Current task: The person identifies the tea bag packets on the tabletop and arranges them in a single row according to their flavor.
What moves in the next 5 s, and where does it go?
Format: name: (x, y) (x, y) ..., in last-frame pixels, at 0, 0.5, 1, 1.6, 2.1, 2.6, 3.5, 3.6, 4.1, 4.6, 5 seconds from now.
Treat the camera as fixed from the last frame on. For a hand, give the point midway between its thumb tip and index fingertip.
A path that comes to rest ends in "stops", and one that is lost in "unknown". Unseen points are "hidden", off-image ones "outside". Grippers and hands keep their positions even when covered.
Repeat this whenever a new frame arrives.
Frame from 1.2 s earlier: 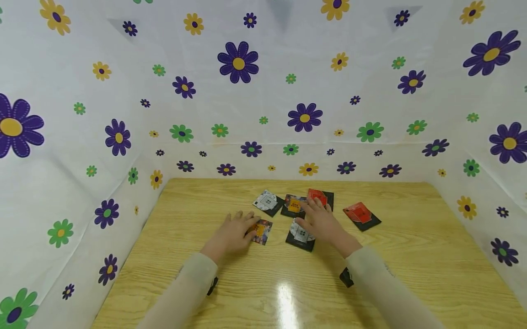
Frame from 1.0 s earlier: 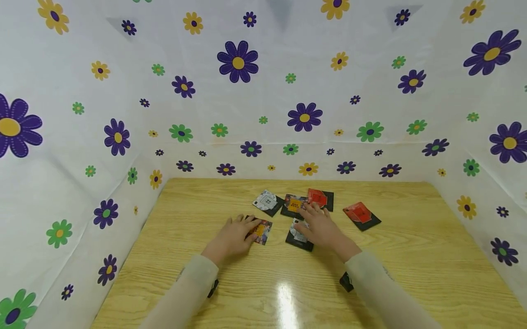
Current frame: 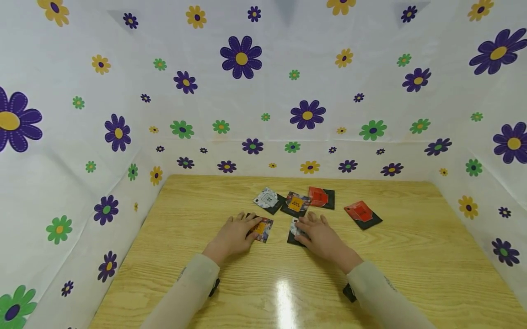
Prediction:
white and black tea packet: (302, 234) (308, 238) (319, 245) (325, 251) stops
right hand: (297, 228) (301, 234) (312, 241) (317, 248) stops

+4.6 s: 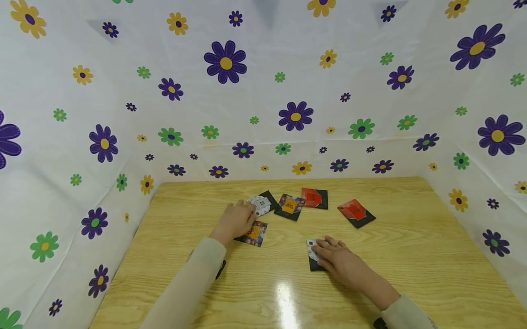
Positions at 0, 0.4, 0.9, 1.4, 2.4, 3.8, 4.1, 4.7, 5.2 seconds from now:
white and black tea packet: (263, 204) (263, 204) (263, 209) (263, 219) (273, 234) (283, 251) (286, 253) (291, 254) (294, 255)
left hand: (258, 209) (266, 202) (263, 208) (270, 215) (280, 232) (289, 249) (293, 251) (299, 252) (301, 253)

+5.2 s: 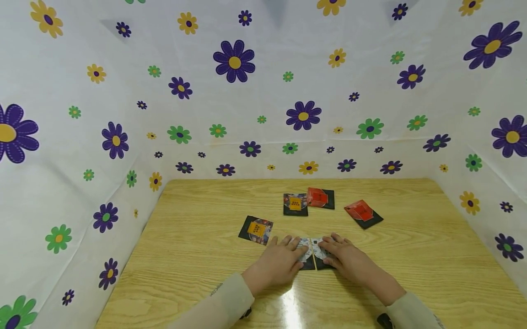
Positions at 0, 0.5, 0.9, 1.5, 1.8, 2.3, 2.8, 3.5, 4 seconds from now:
orange and black tea packet: (256, 230) (256, 230) (256, 230) (256, 230) (250, 232) (243, 240) (244, 241) (249, 244) (251, 248)
left hand: (307, 253) (306, 253) (305, 250) (273, 230) (260, 226) (246, 226) (242, 232) (252, 238) (254, 243)

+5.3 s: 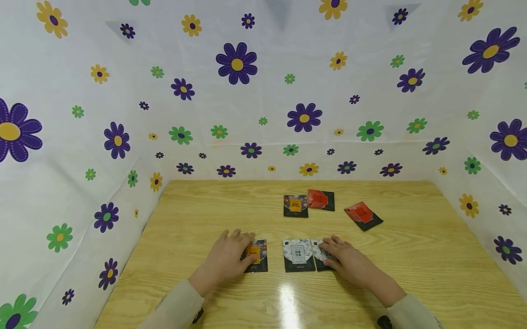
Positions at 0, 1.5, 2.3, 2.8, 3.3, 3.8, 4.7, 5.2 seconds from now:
orange and black tea packet: (296, 206) (296, 206) (296, 207) (293, 209) (288, 213) (283, 217) (277, 220) (269, 223)
left hand: (258, 243) (291, 206) (297, 208) (294, 211) unknown

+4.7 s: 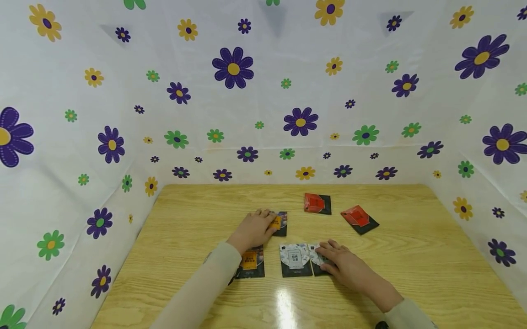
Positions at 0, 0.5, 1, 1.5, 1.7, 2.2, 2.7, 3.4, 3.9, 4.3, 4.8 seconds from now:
orange and black tea packet: (274, 224) (266, 226) (259, 231) (249, 235) (243, 238) (234, 243) (228, 249) (222, 255) (221, 259) stops
left hand: (278, 219) (270, 222) (263, 225) (254, 230) (248, 233) (239, 238) (232, 243) (225, 248) (225, 253) stops

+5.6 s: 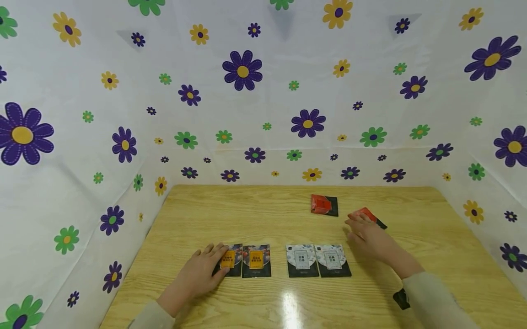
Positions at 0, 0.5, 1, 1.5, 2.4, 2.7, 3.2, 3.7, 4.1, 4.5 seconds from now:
red and black tea packet: (367, 221) (366, 222) (366, 222) (367, 223) (367, 229) (366, 234) (364, 241) (362, 244) (362, 248) (366, 252)
right hand: (345, 227) (358, 219) (363, 219) (361, 219) (358, 225) (357, 229) (355, 236) (352, 240) (353, 243) (355, 247)

